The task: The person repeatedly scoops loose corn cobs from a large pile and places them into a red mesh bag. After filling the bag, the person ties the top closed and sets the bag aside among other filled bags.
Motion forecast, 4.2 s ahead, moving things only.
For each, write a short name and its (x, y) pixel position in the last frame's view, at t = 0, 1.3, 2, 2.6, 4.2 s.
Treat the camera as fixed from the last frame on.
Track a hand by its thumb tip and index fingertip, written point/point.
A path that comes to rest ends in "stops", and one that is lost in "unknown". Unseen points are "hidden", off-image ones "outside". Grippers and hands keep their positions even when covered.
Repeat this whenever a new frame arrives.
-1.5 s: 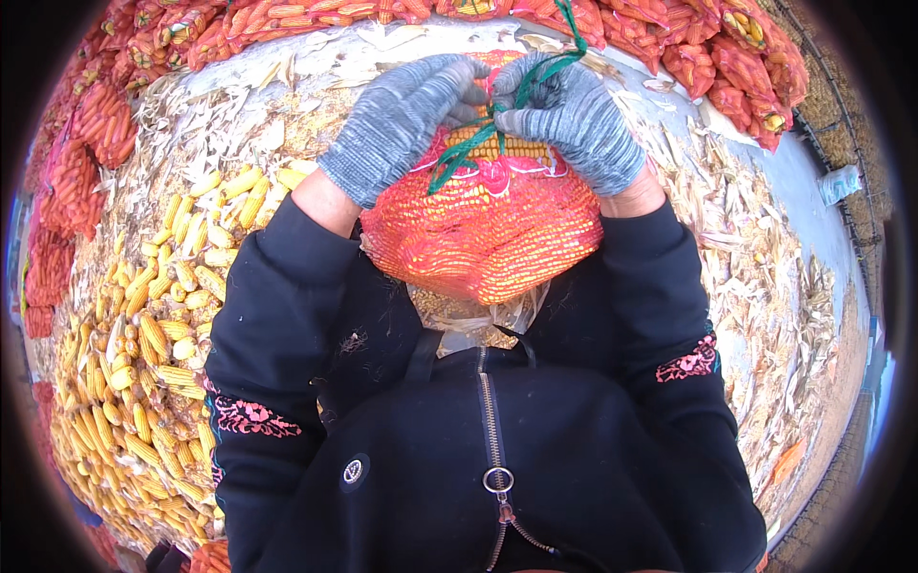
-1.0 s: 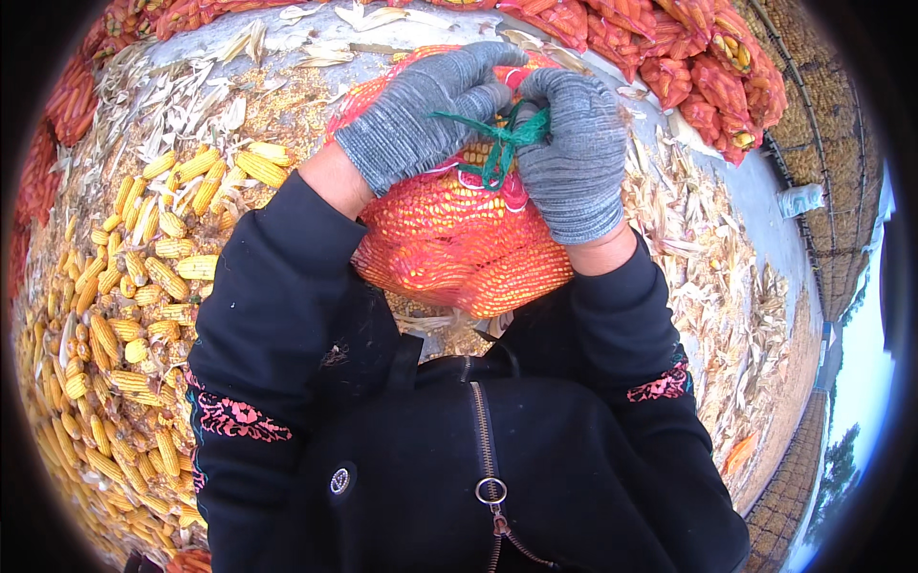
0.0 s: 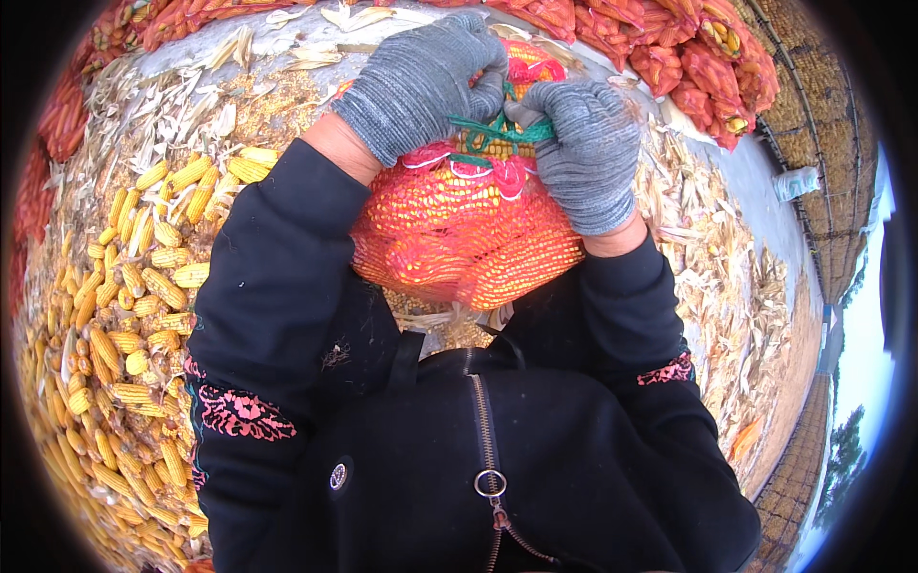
red mesh bag of corn with green tie: (462, 198) (448, 165) (460, 180) (455, 175) (470, 200)
left hand: (487, 87)/(489, 68) (587, 189)/(582, 170) (570, 197)/(563, 187) (475, 88)/(471, 94) (427, 206)/(369, 144)
right hand: (526, 122)/(526, 106) (490, 122)/(521, 81) (493, 157)/(552, 119) (490, 166)/(540, 132) (518, 130)/(533, 88)

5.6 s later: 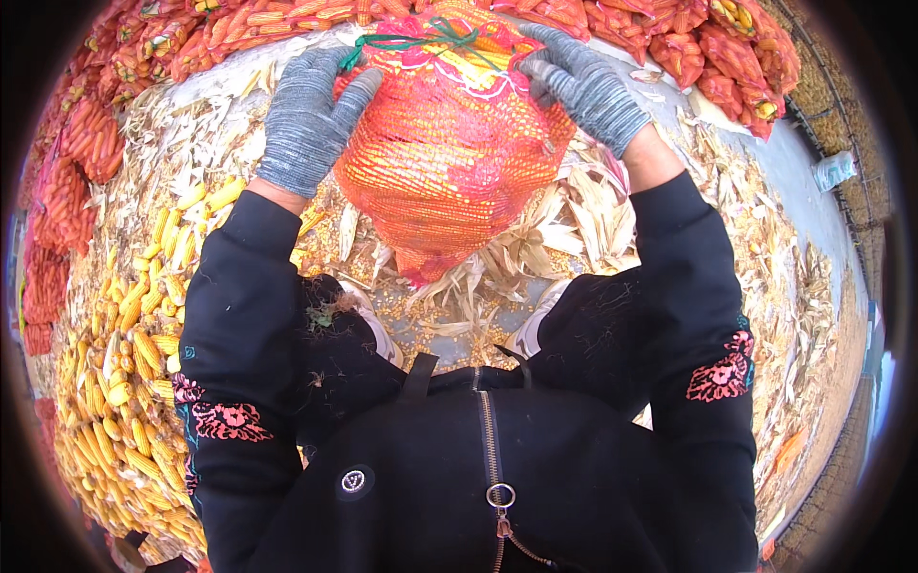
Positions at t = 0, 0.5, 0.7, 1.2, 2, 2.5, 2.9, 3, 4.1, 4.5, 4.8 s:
red mesh bag of corn with green tie: (452, 140) (453, 142) (448, 141) (448, 138) (468, 128) (437, 132) (439, 117) (442, 112) (440, 103) (435, 130) (439, 141)
left hand: (374, 87)/(353, 62) (394, 115)/(373, 79) (401, 114)/(377, 81) (382, 102)/(378, 100) (453, 95)/(425, 85) (416, 115)/(395, 127) (326, 130)/(317, 145) (315, 145)/(311, 130) (390, 152)/(382, 141) (376, 175)/(373, 181) (413, 212)/(395, 197)
right hand: (532, 65)/(516, 45) (532, 75)/(510, 51) (535, 79)/(519, 60) (529, 68)/(531, 61) (567, 51)/(559, 44) (509, 78)/(528, 76) (460, 93)/(485, 88) (471, 107)/(490, 97) (498, 116)/(503, 118) (474, 113)/(480, 126) (482, 129)/(488, 141)

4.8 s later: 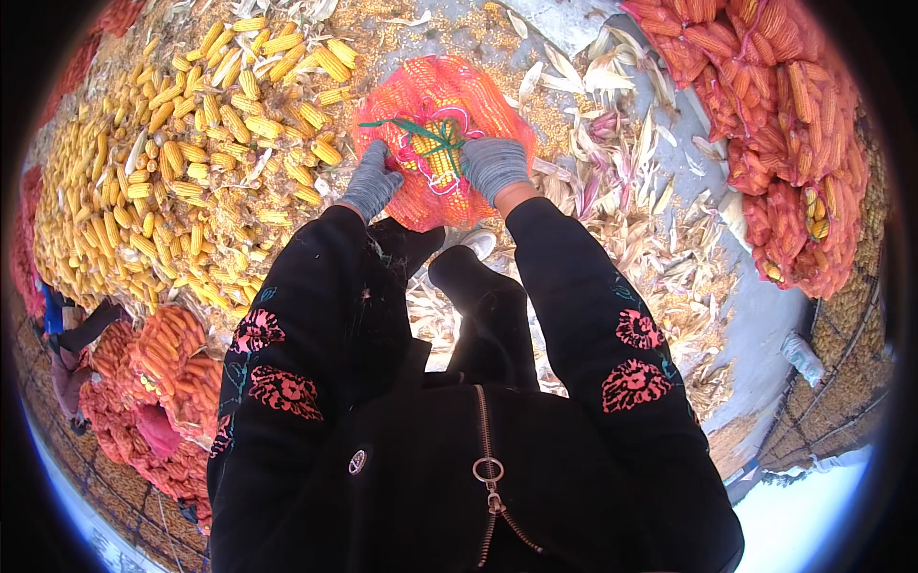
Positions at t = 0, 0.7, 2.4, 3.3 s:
red mesh bag of corn with green tie: (442, 140) (447, 147) (645, 140) (628, 118)
left hand: (397, 179)/(392, 163) (441, 199)/(424, 193) (658, 167)/(664, 149) (539, 269)/(538, 253)
right hand: (471, 155)/(474, 158) (502, 195)/(510, 187) (679, 223)/(680, 231) (676, 164)/(683, 160)

